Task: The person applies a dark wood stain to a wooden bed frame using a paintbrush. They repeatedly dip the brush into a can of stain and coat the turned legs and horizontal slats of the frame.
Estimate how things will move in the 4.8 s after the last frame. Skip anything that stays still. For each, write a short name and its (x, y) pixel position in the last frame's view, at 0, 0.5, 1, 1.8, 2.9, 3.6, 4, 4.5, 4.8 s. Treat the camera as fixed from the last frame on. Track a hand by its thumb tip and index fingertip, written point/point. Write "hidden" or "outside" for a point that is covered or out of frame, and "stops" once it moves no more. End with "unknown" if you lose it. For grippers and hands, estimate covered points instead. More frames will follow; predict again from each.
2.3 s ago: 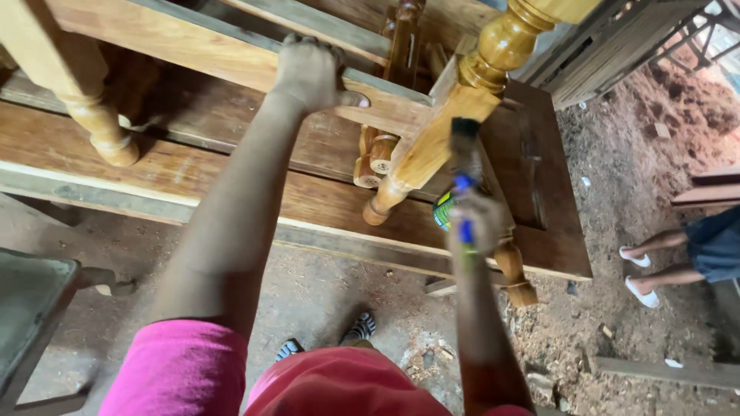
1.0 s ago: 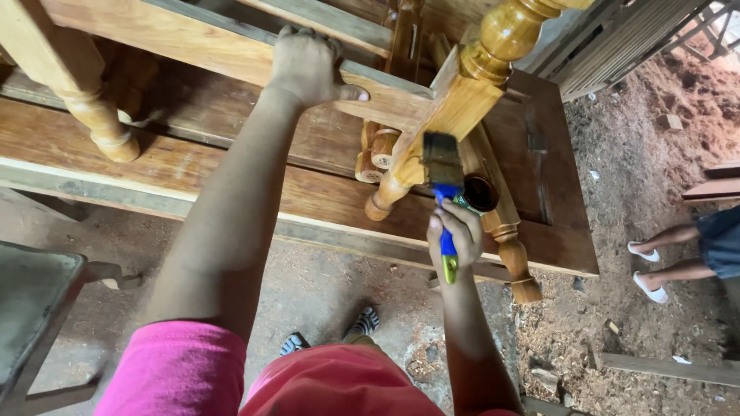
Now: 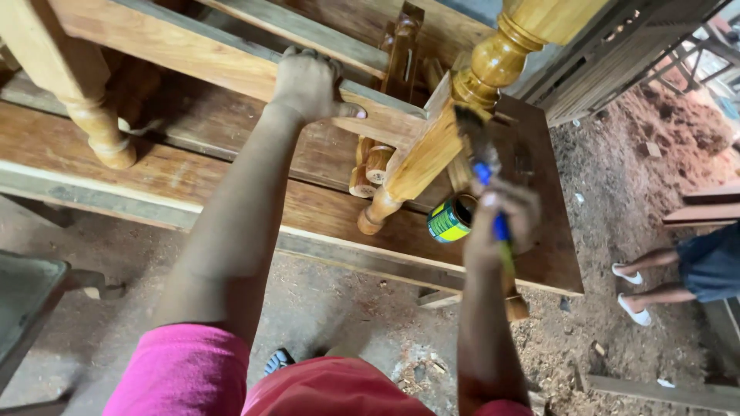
blue-handled paintbrush: (486, 179) (409, 240) (505, 169) (470, 99) (447, 111) (436, 122) (449, 119) (400, 210) (404, 213)
wooden bed frame section with two turned legs and a rail: (249, 69) (248, 68) (252, 69) (260, 104) (263, 110) (262, 111) (260, 110) (254, 104) (251, 100)
left hand: (360, 116)/(324, 82) (355, 119)/(323, 84) (349, 120)/(334, 91) (301, 137)/(289, 105) (302, 139)/(300, 105) (304, 140)/(304, 107) (303, 140)/(300, 104) (296, 135)/(296, 100) (289, 130)/(292, 96)
right hand: (482, 189)/(482, 198) (408, 247)/(413, 246) (515, 179)/(523, 192) (464, 95)/(479, 89) (441, 109)/(456, 107) (428, 111)/(440, 107) (440, 111)/(458, 105) (396, 210)/(396, 210) (403, 215)/(410, 218)

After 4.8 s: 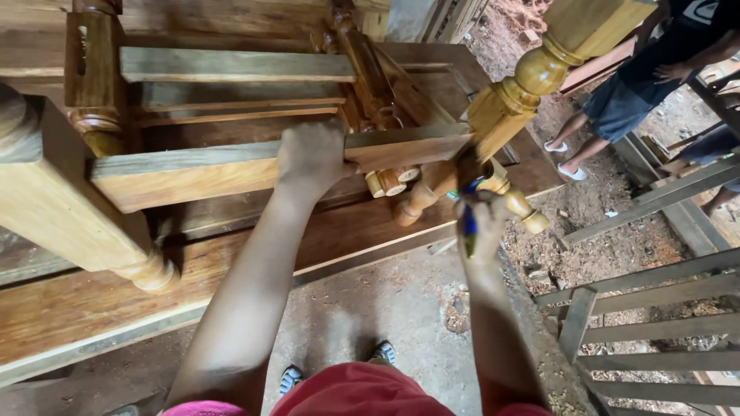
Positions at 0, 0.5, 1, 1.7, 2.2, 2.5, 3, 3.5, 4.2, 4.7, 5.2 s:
blue-handled paintbrush: (468, 196) (458, 211) (462, 211) (477, 200) (498, 197) (458, 209) (412, 218) (404, 214) (405, 214) (408, 213) (414, 216)
wooden bed frame section with two turned legs and a rail: (295, 162) (294, 162) (293, 162) (292, 161) (293, 159) (293, 157) (292, 161) (304, 172) (305, 179) (308, 186) (306, 186)
left hand: (345, 174)/(329, 141) (347, 171)/(333, 140) (351, 171)/(331, 141) (349, 174)/(332, 142) (348, 173)/(329, 143) (353, 173)/(327, 142) (354, 175)/(328, 143) (354, 173)/(334, 148) (351, 182)/(334, 153) (353, 184)/(337, 159) (353, 189)/(336, 159)
right hand: (470, 198)/(475, 198) (466, 208)/(465, 205) (464, 211)/(467, 211) (473, 203)/(471, 204) (485, 197)/(493, 203) (464, 209)/(465, 213) (400, 220)/(400, 218) (398, 219)/(398, 215) (382, 218)/(392, 209) (397, 208)/(398, 205) (429, 207)/(420, 201)

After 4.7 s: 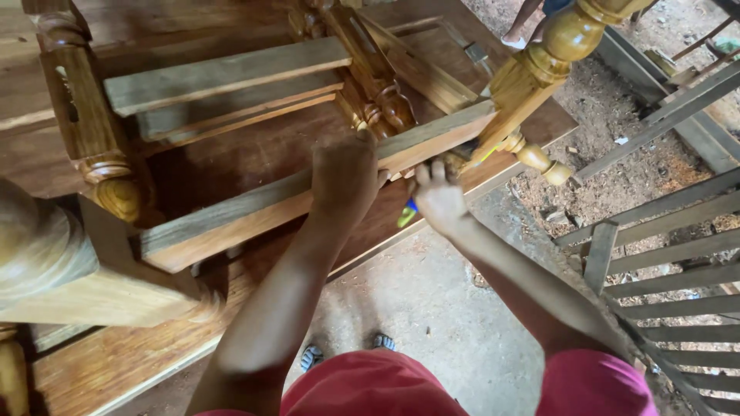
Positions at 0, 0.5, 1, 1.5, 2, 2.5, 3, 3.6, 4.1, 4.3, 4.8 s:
blue-handled paintbrush: (431, 187) (436, 188) (426, 190) (440, 201) (438, 219) (427, 209) (444, 221) (479, 58) (447, 118) (464, 101) (449, 101)
wooden bed frame section with two turned legs and a rail: (333, 183) (330, 183) (330, 183) (335, 186) (336, 193) (337, 193) (337, 195) (343, 198) (363, 200) stops
left hand: (378, 172)/(359, 150) (378, 177)/(357, 149) (379, 177)/(359, 152) (385, 180)/(365, 155) (385, 183)/(365, 158) (383, 185)/(365, 158) (384, 186)/(367, 159) (377, 167)/(371, 166) (399, 165)/(402, 175) (400, 164)/(402, 168) (400, 158)/(404, 166)
right hand: (420, 185)/(420, 181) (450, 176)/(441, 172) (417, 195)/(417, 193) (430, 209)/(430, 210) (444, 214)/(443, 213) (421, 212)/(422, 214) (434, 227)/(429, 221) (477, 77)/(479, 56) (443, 129)/(449, 114) (462, 118)/(471, 105) (452, 118)/(457, 102)

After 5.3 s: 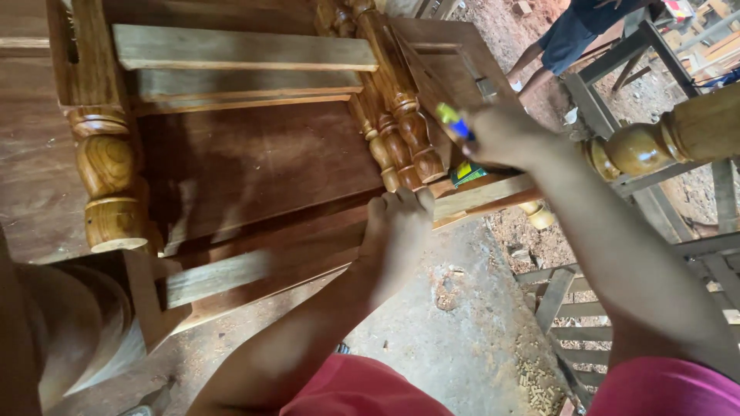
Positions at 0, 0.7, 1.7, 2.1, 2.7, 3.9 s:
blue-handled paintbrush: (466, 136) (517, 113) (638, 112) outside (529, 90) (510, 101)
left hand: (407, 202)/(412, 208) (402, 196)/(401, 196) (408, 202)/(396, 193) (404, 193)/(399, 194) (394, 193)/(398, 198) (403, 196)/(401, 200)
right hand: (473, 155)/(475, 133) (524, 122)/(519, 110) (623, 127)/(639, 103) outside (527, 85)/(521, 73) (504, 92)/(501, 93)

